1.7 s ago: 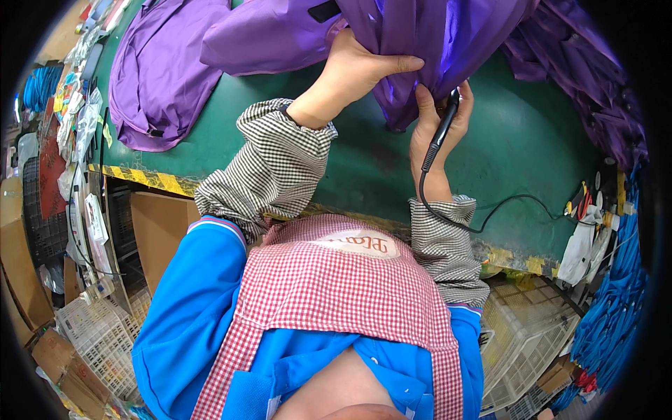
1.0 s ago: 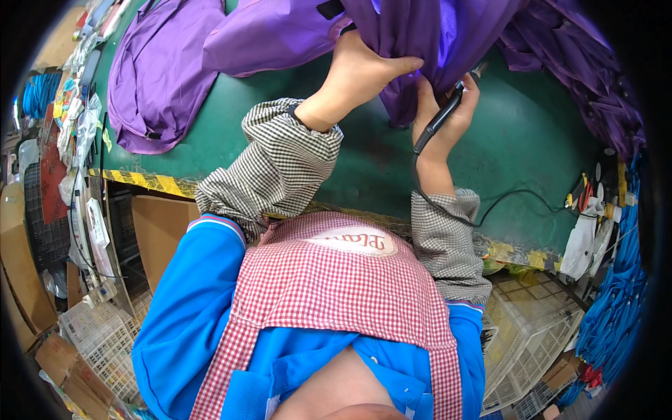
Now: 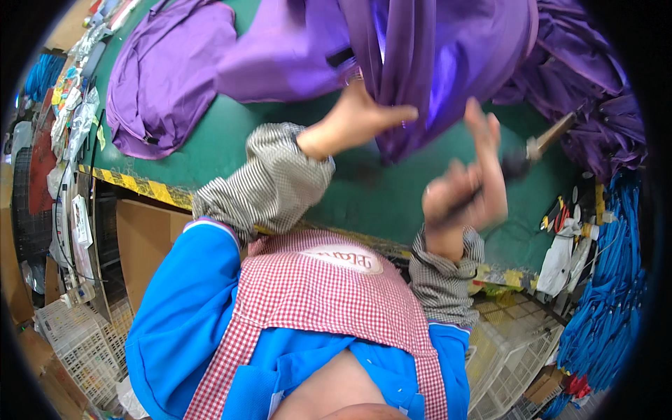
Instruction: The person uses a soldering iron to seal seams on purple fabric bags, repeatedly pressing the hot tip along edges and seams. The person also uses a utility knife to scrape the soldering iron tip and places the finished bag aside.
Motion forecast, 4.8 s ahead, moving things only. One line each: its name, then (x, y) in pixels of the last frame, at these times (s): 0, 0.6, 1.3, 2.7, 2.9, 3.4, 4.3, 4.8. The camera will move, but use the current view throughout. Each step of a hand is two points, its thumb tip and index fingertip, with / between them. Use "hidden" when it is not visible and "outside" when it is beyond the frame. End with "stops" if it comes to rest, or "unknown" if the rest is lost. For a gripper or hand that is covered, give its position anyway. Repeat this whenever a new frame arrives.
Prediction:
black soldering iron: (504, 171) hidden (476, 30) (472, 117) (480, 105) (412, 180) (524, 184) (526, 223)
purple fabric bag: (399, 58) (400, 49) (401, 40) (440, 78) (426, 66) (470, 75) (440, 25) hidden

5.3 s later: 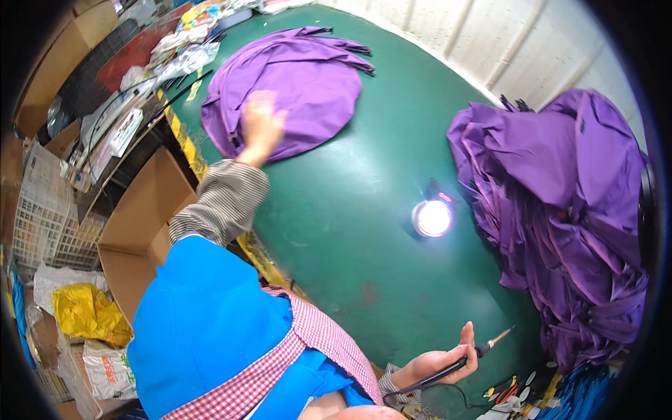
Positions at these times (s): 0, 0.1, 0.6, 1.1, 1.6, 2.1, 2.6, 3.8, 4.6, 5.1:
black soldering iron: (468, 359) (464, 345) (443, 327) (483, 244) (486, 260) (459, 304) (412, 300) (437, 322) (460, 236) hidden
purple fabric bag: (289, 92) (286, 99) (287, 59) (419, 162) (414, 183) (401, 194) (397, 204) (403, 214) (419, 200) (395, 160)
left hand: (293, 118)/(281, 100) (247, 118)/(232, 111) (273, 41)/(281, 60) (428, 253)/(434, 213) (428, 234)/(429, 228) (430, 247)/(431, 234) (428, 246)/(432, 233) (438, 247)/(446, 228) (394, 286)/(412, 264) outside
right hand: (468, 350)/(468, 347) (463, 336)/(462, 333) (443, 315)/(443, 313) (460, 211)/(478, 226) (461, 223)/(487, 242) (447, 291)/(460, 285) (412, 294)/(412, 290) (420, 323)/(441, 309) (447, 229)/(452, 225) unknown

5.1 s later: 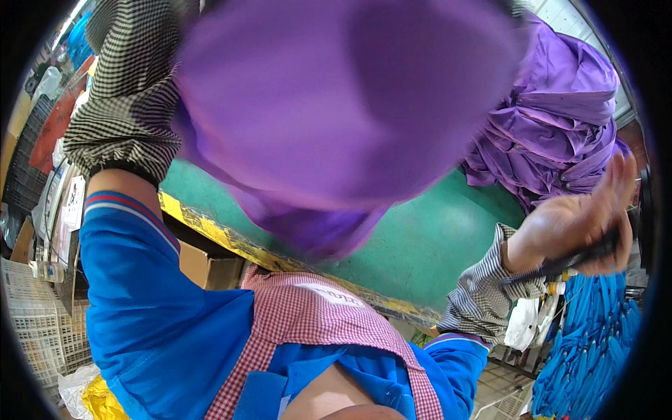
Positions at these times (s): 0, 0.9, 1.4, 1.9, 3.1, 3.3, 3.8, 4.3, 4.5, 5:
black soldering iron: (598, 248) (435, 126) (443, 179) (399, 236) (460, 219) (413, 236) (425, 242) (508, 285) (500, 274) (490, 256)
purple fabric bag: (336, 110) (408, 135) (409, 148) (426, 157) (442, 154) (442, 154) (447, 148) (471, 108) (433, 82) (353, 65)
left hand: outside (383, 176)/(382, 161) (389, 178)/(386, 164) (397, 171)/(395, 162) (396, 157)/(390, 145) (404, 151)/(406, 136) (409, 148)/(405, 128) (440, 53)/(436, 61) (403, 76)/(410, 69) (242, 66)/(275, 53)
right hand: (606, 186)/(611, 187) (410, 107)/(424, 101) (420, 172)/(428, 160) (395, 228)/(396, 226) (440, 203)/(453, 193) (408, 228)/(410, 221) (416, 221)/(422, 218) (499, 266)/(511, 269) (494, 261)/(500, 262) (484, 244)/(486, 243)

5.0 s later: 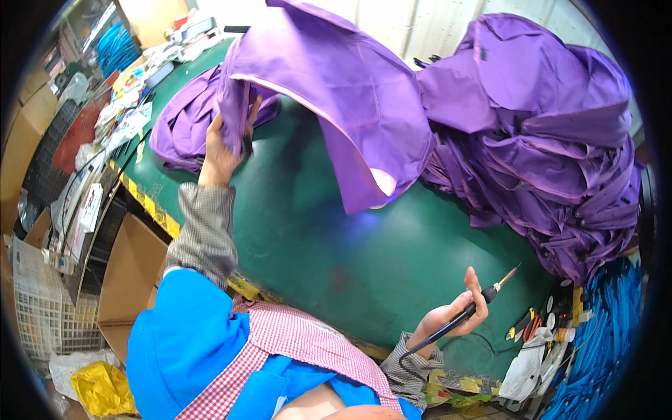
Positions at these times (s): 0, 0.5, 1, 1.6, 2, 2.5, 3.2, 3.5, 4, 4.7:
black soldering iron: (475, 307) (458, 304) (476, 328) (472, 321) (437, 294) (419, 278) (416, 265) (421, 269) (427, 265) (408, 196)
purple fabric bag: (336, 94) (306, 106) (586, 87) (476, 31) stops
purple fabric bag: (187, 124) (187, 124) (187, 124) (187, 124) (187, 124) (187, 124) (207, 121) (205, 119) (152, 97) (310, 128)
left hand: (216, 105)/(248, 89) (241, 58)/(252, 58) (563, 133)/(553, 113) (468, 118)/(481, 109) (317, 134)/(333, 121) (274, 170)/(264, 149) (202, 149)/(207, 156) (164, 139)/(178, 134) (141, 95)/(173, 93) (372, 231)/(369, 216)
right hand: (469, 292)/(472, 292) (453, 290)/(456, 290) (475, 314)/(474, 313) (470, 309)/(471, 309) (432, 285)/(433, 283) (414, 269)/(414, 266) (408, 257)/(408, 256) (416, 260)/(415, 258) (422, 259)/(421, 256) (370, 177)/(402, 182)

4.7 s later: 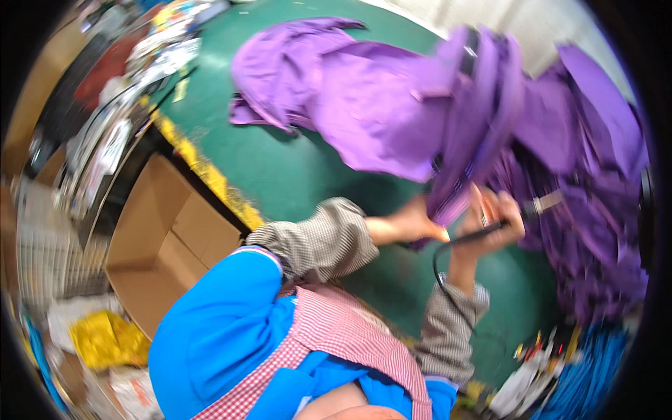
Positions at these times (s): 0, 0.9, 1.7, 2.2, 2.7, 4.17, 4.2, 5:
black soldering iron: (504, 222) (508, 225) (456, 285) (460, 258) (467, 261) (545, 336) (555, 338) (516, 258)
purple fabric bag: (425, 115) (439, 156) (433, 165) (458, 182) (460, 187) (491, 197) (482, 195) (475, 185)
left hand: (447, 234)/(445, 217) (457, 227)/(456, 204) (458, 219)/(458, 203) (467, 220)/(471, 197) (464, 224)/(469, 206) (418, 146)/(438, 122) (423, 103)/(437, 80) (418, 163)/(403, 117)
right hand: (474, 189)/(503, 207) (492, 203)/(511, 213) (455, 272)/(458, 273) (453, 227)/(478, 231) (460, 231)/(482, 240) (537, 270)/(562, 259) (552, 273)/(579, 259) (507, 224)/(519, 230)

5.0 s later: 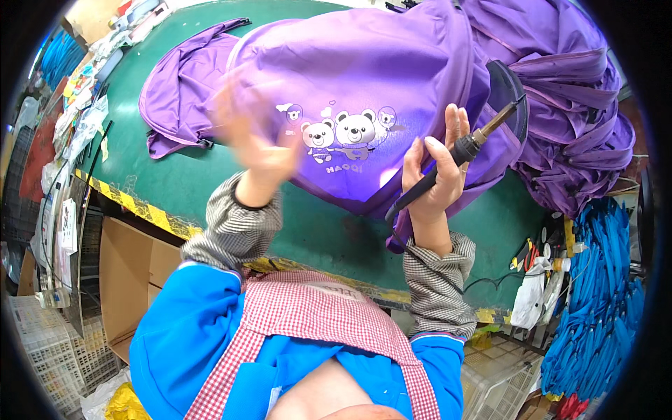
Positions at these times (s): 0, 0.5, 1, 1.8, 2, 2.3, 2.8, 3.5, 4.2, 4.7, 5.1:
black soldering iron: (446, 166) (446, 121) (450, 181) (399, 242) (425, 149) (452, 165) (384, 222) (377, 215) (475, 204) (496, 253) (463, 218)
purple fabric bag: (373, 115) (402, 121) (400, 122) (412, 136) (417, 141) (403, 130) (439, 133) (440, 133) (439, 136) (336, 86) (338, 26)
left hand: (297, 119)/(257, 85) (380, 165)/(377, 151) (370, 162)/(367, 137) (379, 166)/(376, 146) (379, 170)/(376, 153) (342, 154)/(333, 140) (393, 140)/(386, 124) (389, 135)/(386, 117) (400, 142)/(399, 120) (344, 29)/(335, 28) (311, 60)/(297, 40)
right hand: (422, 137)/(433, 136) (412, 100)/(430, 94) (399, 188)/(427, 163) (390, 226)/(396, 222) (414, 143)/(414, 135) (434, 151)/(444, 147) (377, 217)/(376, 213) (370, 207)/(370, 206) (448, 188)/(465, 184) (480, 233)/(491, 228) (447, 208)/(451, 207)

